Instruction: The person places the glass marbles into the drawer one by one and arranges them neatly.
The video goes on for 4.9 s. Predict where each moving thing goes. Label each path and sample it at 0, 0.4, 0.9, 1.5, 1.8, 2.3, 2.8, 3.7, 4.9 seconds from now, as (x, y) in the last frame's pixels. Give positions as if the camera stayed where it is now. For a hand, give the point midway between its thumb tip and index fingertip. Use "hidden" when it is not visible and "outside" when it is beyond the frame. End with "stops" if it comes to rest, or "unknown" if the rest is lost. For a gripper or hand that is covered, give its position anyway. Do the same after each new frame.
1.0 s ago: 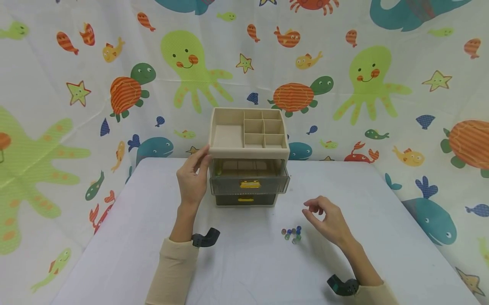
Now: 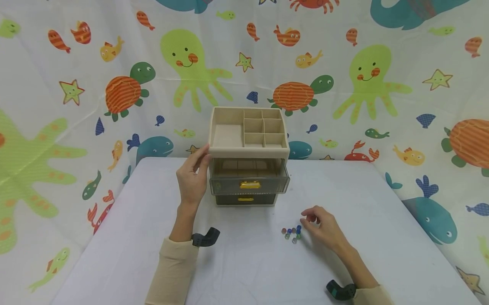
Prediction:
dark blue glass marble: (299, 227) (299, 227) (299, 227) (299, 227) (299, 228) (300, 228) (300, 226) (307, 208) (304, 179)
right hand: (299, 220) (297, 223) (296, 225) (296, 227) (296, 228) (297, 231) (298, 228) (303, 211) (300, 182)

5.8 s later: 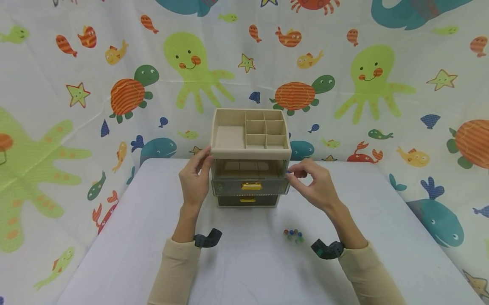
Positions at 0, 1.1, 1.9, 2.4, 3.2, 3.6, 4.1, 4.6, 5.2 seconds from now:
right hand: (285, 175) (293, 179) (297, 199) (297, 208) (300, 221) (298, 227) (294, 230) (293, 234) (292, 234)

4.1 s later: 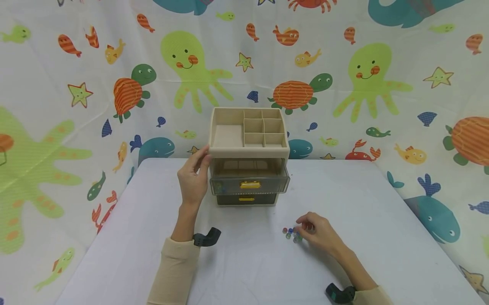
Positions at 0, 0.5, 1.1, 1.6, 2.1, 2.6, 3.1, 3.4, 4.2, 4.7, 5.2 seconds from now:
clear glass marble: (294, 230) (294, 230) (295, 229) (295, 229) (296, 226) (298, 223) (299, 217) (301, 213) (302, 206) (303, 202) (301, 194)
right hand: (293, 229) (292, 232) (291, 232) (291, 232) (293, 230) (294, 226) (294, 220) (297, 215) (298, 209) (299, 205) (298, 196)

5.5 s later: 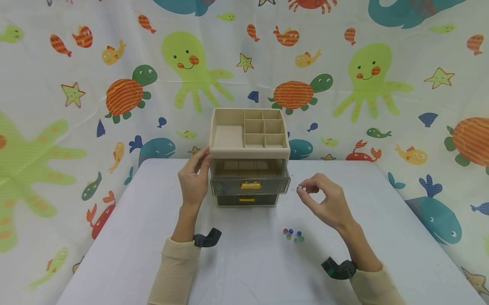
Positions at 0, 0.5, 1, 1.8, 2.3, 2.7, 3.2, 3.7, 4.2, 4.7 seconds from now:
clear glass marble: (300, 187) (294, 178) (287, 172) hidden hidden hidden hidden hidden hidden hidden
right hand: (297, 190) (292, 181) (284, 175) (280, 173) (285, 174) (292, 177) (293, 186) (295, 196) (297, 204) (296, 212)

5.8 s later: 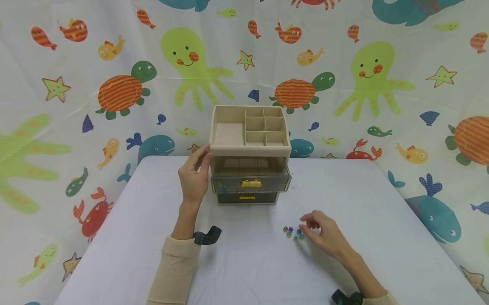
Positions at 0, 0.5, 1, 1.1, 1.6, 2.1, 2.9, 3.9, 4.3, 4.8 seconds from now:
right hand: (298, 226) (299, 233) (299, 237) (299, 237) (299, 239) (299, 240) (299, 240) (300, 238) (301, 236) (302, 233)

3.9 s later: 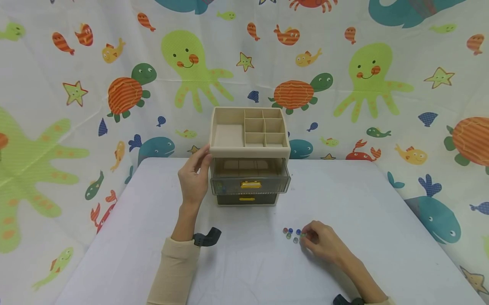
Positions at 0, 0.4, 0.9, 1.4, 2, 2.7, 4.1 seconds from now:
green glass marble: (303, 236) (304, 233) (305, 230) (305, 225) (306, 221) (305, 214) (292, 183)
right hand: (300, 238) (300, 237) (301, 233) (301, 228) (301, 223) (301, 217) (290, 187)

